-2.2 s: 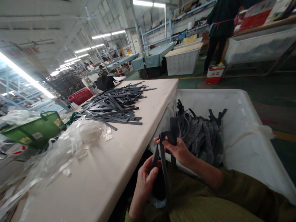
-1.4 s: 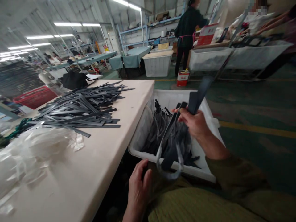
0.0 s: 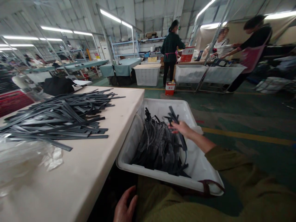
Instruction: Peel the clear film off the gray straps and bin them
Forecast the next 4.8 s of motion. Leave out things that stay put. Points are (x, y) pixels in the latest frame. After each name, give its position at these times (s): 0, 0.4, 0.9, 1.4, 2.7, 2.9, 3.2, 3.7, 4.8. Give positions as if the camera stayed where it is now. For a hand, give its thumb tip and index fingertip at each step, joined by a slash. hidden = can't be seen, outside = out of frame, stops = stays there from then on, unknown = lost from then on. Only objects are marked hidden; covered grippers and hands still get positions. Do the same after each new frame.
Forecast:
gray strap: (179, 128) (167, 152) (158, 147) outside (114, 176) (97, 188) (77, 200) (76, 206) (122, 200)
gray strap: (180, 126) (170, 153) (162, 147) (91, 221) (118, 170) (104, 181) (88, 189) (90, 194) (142, 178)
clear plastic film sleeve: hidden hidden (132, 132) outside (48, 177) (48, 195) outside outside (58, 197)
left hand: (136, 196)/(135, 189) (134, 195)/(134, 189) (133, 191)/(134, 186) (77, 221)/(91, 211) (63, 198)/(68, 197) outside/(75, 221) outside outside (77, 200)/(85, 198)
right hand: (170, 122)/(169, 124) (162, 154)/(162, 154) (151, 149)/(151, 155) outside (109, 175)/(112, 185) (91, 190)/(92, 200) (70, 204)/(74, 214) (74, 212)/(83, 215) (114, 204)/(125, 210)

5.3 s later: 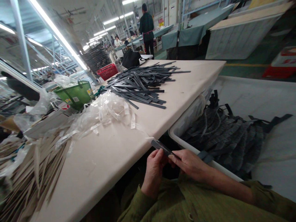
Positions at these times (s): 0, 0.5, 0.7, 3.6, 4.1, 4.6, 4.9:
gray strap: (180, 160) (182, 157) (182, 161) (164, 157) (162, 161) (164, 181) (178, 198)
gray strap: (202, 157) (188, 157) (205, 168) (212, 151) (224, 147) (240, 142) (221, 127)
clear plastic film sleeve: (142, 131) (138, 127) (141, 134) (143, 152) (149, 159) (165, 184) (190, 202)
left hand: (162, 148)/(164, 151) (174, 153)/(178, 154) (169, 150)/(172, 150) (180, 164)/(183, 163) (165, 160)/(169, 153) (139, 133)/(141, 128) (177, 160)/(180, 157)
right hand: (168, 155)/(173, 166) (179, 158)/(186, 169) (191, 165)/(198, 177) (196, 156)/(189, 153) (191, 174)/(184, 171) (222, 157)/(215, 161) (211, 136)/(202, 138)

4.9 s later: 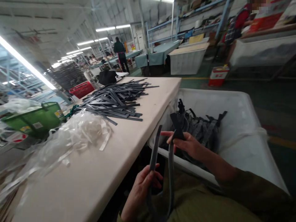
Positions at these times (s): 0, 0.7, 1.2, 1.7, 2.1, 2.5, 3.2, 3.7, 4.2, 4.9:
gray strap: (157, 213) (172, 167) (215, 127) hidden hidden hidden hidden hidden hidden hidden
gray strap: (179, 131) (190, 141) (272, 121) (217, 142) (219, 152) outside (145, 162) (154, 155) (144, 155) (135, 157)
clear plastic film sleeve: (157, 213) (172, 169) (212, 129) hidden hidden hidden hidden hidden hidden hidden
clear plastic film sleeve: (107, 136) (107, 136) (107, 136) (107, 136) (107, 136) (107, 136) (107, 136) (105, 137) (107, 144) (113, 156)
left hand: (154, 170)/(158, 166) (174, 174)/(175, 178) (166, 171)/(163, 162) (157, 175)/(154, 167) (160, 180)/(157, 170) (161, 181)/(160, 171) (136, 185)/(136, 175) (105, 146)/(106, 146) (115, 160)/(118, 160) (131, 167)/(134, 169)
right hand: (173, 141)/(169, 144) (180, 144)/(173, 149) (256, 99)/(246, 102) (205, 135)/(204, 134) (199, 151)/(198, 149) (277, 86)/(255, 99) (137, 161)/(137, 171) (149, 152)/(146, 165) (135, 153)/(136, 163) (123, 163)/(129, 164)

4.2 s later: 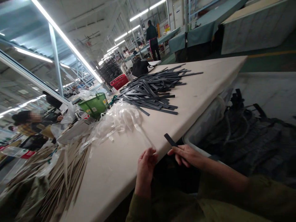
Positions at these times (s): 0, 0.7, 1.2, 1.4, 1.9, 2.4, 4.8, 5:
gray strap: (180, 152) (170, 151) (190, 177) (190, 176) (189, 166) (189, 166) (176, 167) (179, 166)
clear plastic film sleeve: (142, 133) (148, 144) (145, 140) (146, 140) (143, 141) (146, 144) (156, 155) (161, 156)
left hand: (150, 148)/(152, 149) (165, 160)/(168, 162) (157, 150)/(159, 152) (161, 153)/(163, 154) (168, 157)/(170, 157) (176, 161)/(179, 161) (206, 184)/(206, 180) (197, 176)/(200, 174)
right hand: (171, 147)/(170, 157) (157, 153)/(163, 156) (172, 173)/(183, 188) (168, 170)/(178, 184) (186, 163)/(177, 154) (191, 167)/(179, 154) (218, 186)/(219, 192) (214, 191)/(203, 177)

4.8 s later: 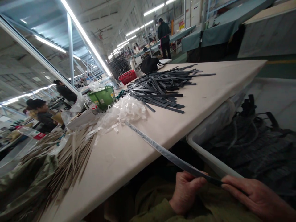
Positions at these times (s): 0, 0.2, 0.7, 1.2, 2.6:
gray strap: (178, 162) (181, 160) (186, 164) (174, 174) outside
clear plastic film sleeve: (160, 149) (165, 149) (173, 156) (174, 174) outside
left hand: (207, 179)/(208, 177) (199, 171)/(202, 170) (195, 175)/(198, 171) (142, 132)/(145, 129) (203, 174)/(198, 163)
right hand: (219, 184)/(219, 190) (214, 187)/(205, 173) (204, 188)/(192, 178) (214, 181)/(210, 188) outside

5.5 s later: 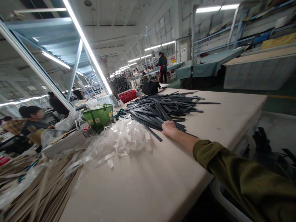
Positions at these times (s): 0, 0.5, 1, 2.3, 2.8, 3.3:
bunch of gray straps: (161, 117) (175, 131) (200, 155) (239, 217) outside outside

